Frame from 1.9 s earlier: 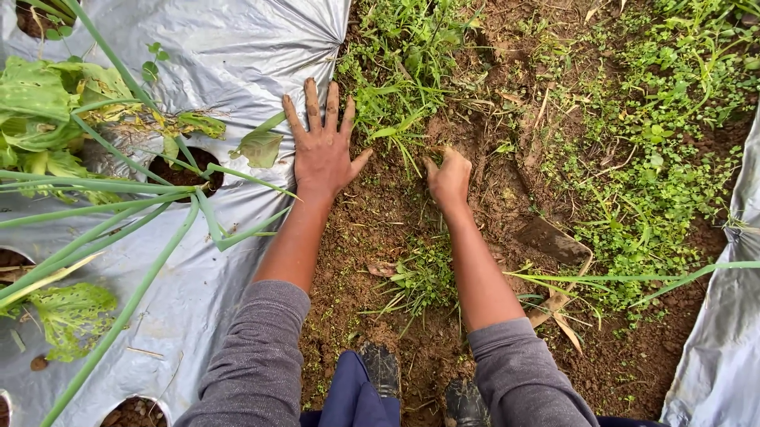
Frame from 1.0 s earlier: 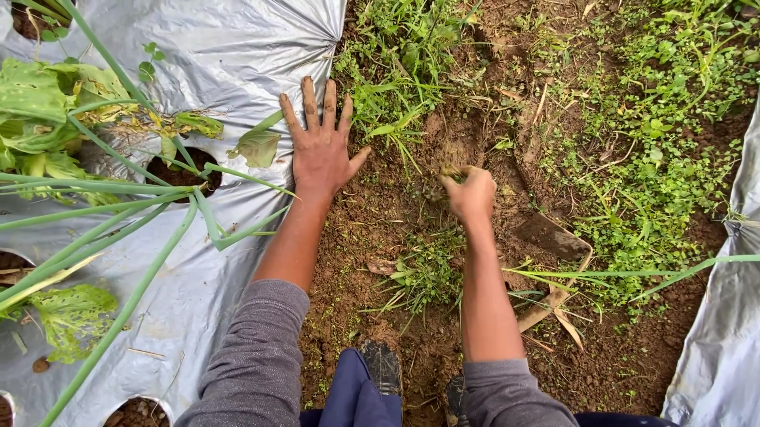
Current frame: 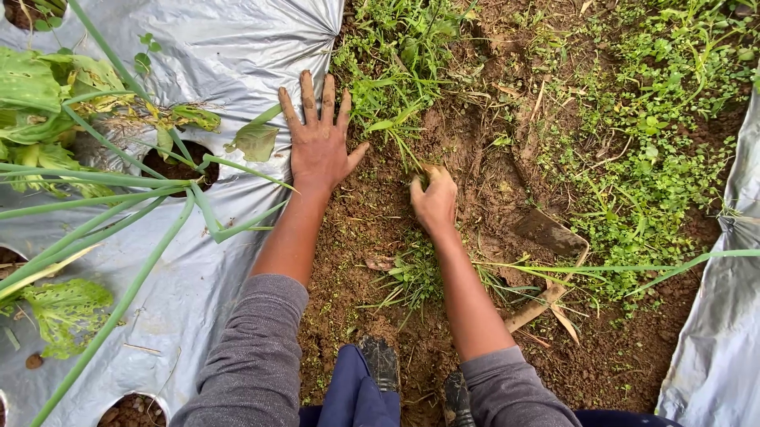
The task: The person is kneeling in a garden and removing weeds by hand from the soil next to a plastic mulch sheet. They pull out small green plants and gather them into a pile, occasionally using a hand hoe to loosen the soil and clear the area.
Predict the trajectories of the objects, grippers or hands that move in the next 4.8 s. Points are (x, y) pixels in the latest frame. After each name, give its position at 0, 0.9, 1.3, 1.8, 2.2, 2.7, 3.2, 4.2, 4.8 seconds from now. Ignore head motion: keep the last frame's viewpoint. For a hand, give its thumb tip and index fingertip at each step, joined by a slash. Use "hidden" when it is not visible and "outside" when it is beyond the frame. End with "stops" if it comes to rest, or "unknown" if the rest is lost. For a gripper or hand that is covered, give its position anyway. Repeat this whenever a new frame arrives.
small muddy weed tuft: (423, 177) (401, 167) (442, 228) (454, 226) hidden hidden hidden hidden hidden
bunch of long-bladed grassy weeds: (398, 120) (398, 120) (398, 120) (398, 120) (398, 120) (398, 120) (398, 120) (408, 124) (419, 136)
left hand: (372, 145)/(349, 89) (372, 144)/(348, 87) (372, 146)/(348, 88) (383, 176)/(378, 157) (374, 149)/(370, 120) (378, 157)/(368, 123) (378, 153)/(369, 124) (384, 163)/(382, 128) (382, 162)/(378, 127)
right hand: (415, 178)/(420, 169) (394, 171)/(391, 164) (447, 251)/(436, 221) (446, 234)/(450, 218) (443, 148)/(443, 144) (419, 117)/(432, 107) (404, 163)/(406, 156) (412, 139)/(417, 127) (407, 145)/(413, 144)

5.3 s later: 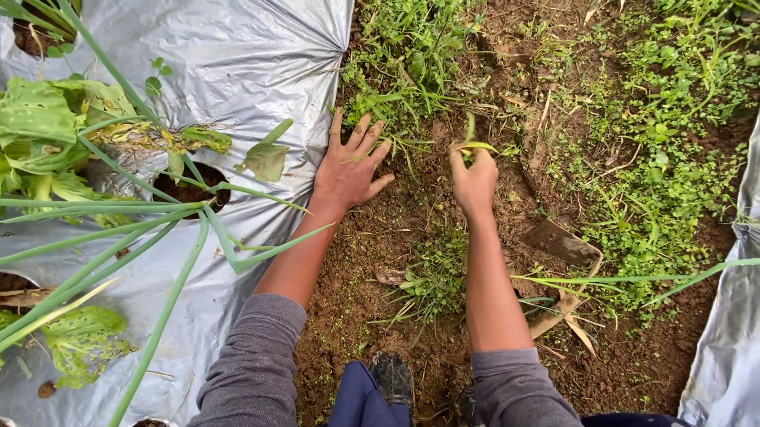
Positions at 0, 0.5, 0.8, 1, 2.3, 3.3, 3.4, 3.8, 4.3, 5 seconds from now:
bunch of long-bladed grassy weeds: (473, 145) (428, 147) (431, 124) (442, 122) (416, 116) (412, 90) (422, 93) (411, 103) (431, 112) (415, 113)
left hand: (396, 178)/(389, 143) (393, 178)/(411, 147) (396, 180)/(402, 155) (398, 179)/(403, 153) (397, 178)/(396, 148) (395, 178)/(392, 150) (397, 177)/(396, 144) (394, 170)/(384, 134) (396, 169)/(380, 149) (385, 164)/(378, 139)
right hand: (458, 155)/(459, 148) (422, 151)/(422, 148) (422, 134)/(424, 124) (432, 126)/(435, 122) (403, 133)/(401, 126) (400, 98)/(409, 91) (407, 104)/(415, 101) (392, 119)/(408, 110) (413, 125)/(415, 120) (411, 141)/(405, 145)

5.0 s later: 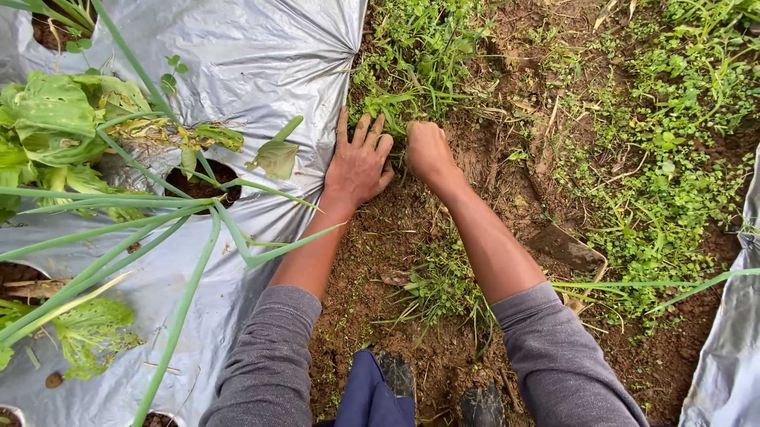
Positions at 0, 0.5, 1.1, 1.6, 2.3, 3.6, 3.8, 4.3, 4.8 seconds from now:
bunch of long-bladed grassy weeds: (422, 116) (484, 226) (468, 254) (470, 259) (470, 257) (450, 272) hidden hidden hidden
left hand: (391, 166)/(385, 141) (391, 163)/(394, 133) (388, 143)/(385, 138) (391, 142)/(385, 137) (396, 145)/(384, 155) (397, 218)/(418, 197) (375, 127)/(355, 66) (351, 94)/(322, 43) (350, 97)/(322, 43)
right hand: (416, 143)/(411, 148) (475, 252)/(475, 239) (472, 278)/(472, 251) (472, 288)/(483, 260) (469, 279)/(483, 251) (441, 165)/(442, 152) (429, 147)/(430, 137) (399, 165)/(400, 159) (387, 145)/(386, 141)

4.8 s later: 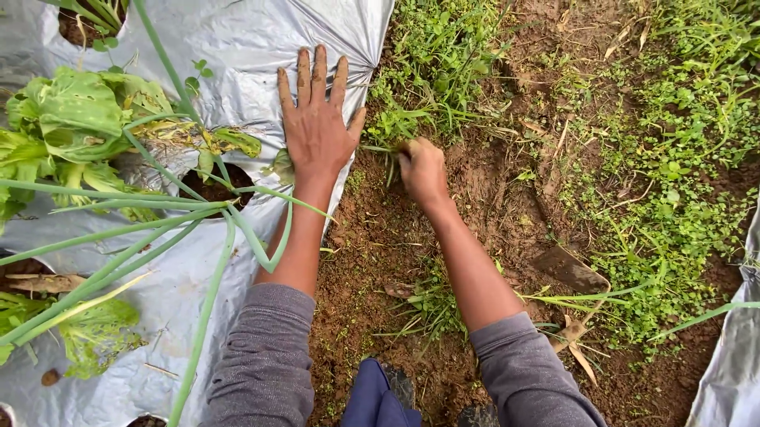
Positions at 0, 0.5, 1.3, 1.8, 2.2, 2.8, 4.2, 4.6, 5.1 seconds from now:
bunch of leafy green weeds: (397, 123) (395, 126) (392, 125) (395, 125) (394, 124) (394, 116) (414, 142) (400, 126) (457, 151)
right hand: (398, 155)/(397, 152) (389, 146)/(390, 143) (364, 150)/(363, 141) (374, 145)/(374, 139) (378, 141)/(389, 134) (366, 130)/(388, 115) (411, 157)/(406, 147) (383, 144)/(386, 135) (446, 150)/(446, 146)

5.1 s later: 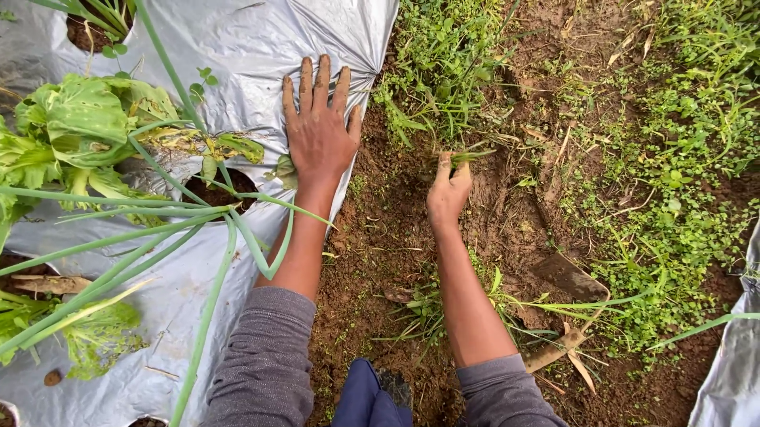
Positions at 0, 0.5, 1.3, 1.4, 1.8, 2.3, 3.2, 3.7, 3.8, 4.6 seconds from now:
bunch of leafy green weeds: (458, 157) (414, 126) (420, 127) (424, 128) (460, 158) (425, 122) (414, 126) (413, 139) (419, 158) (406, 85)
right hand: (447, 154)/(448, 150) (404, 141)/(412, 125) (417, 133)/(423, 127) (417, 130)/(423, 125) (460, 146)/(458, 144) (413, 128)/(417, 111) (387, 129)/(399, 133) (405, 145)/(404, 140) (408, 163)/(408, 153) (390, 95)/(396, 87)

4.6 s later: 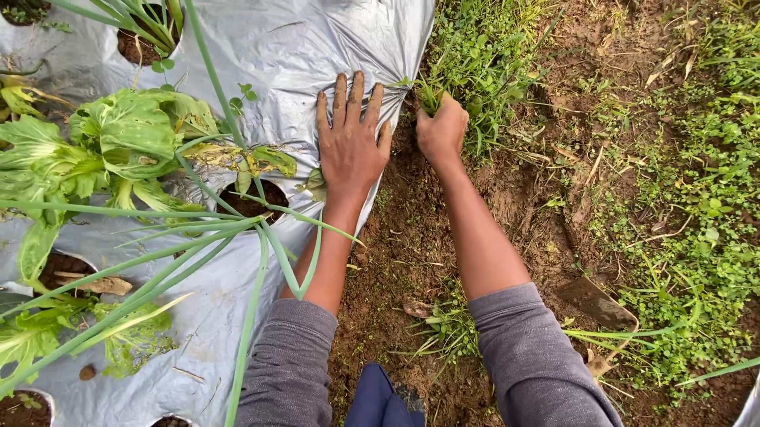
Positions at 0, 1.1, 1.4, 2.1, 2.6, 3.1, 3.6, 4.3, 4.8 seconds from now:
bunch of leafy green weeds: (432, 100) (482, 308) (459, 321) stops
withered yellow leaves: (249, 159) (249, 159) (249, 159) (249, 159) (220, 159) (223, 155) (231, 162) (160, 110) (218, 74)
left hand: (388, 123)/(381, 81) (361, 288)/(356, 268) (244, 274)/(230, 259) (141, 165)/(54, 181) (144, 169)/(70, 172) (141, 165)/(49, 162) (103, 155)/outside (127, 182)/(6, 176) (113, 166)/(5, 175)
right hand: (417, 110)/(423, 102) (504, 348)/(509, 329) (494, 329)/(489, 323) (287, 155)/(286, 136) (176, 179)/(150, 156) (152, 182)/(149, 174) (161, 162)/(156, 165) (172, 150)/(182, 130) (220, 101)/(217, 88)

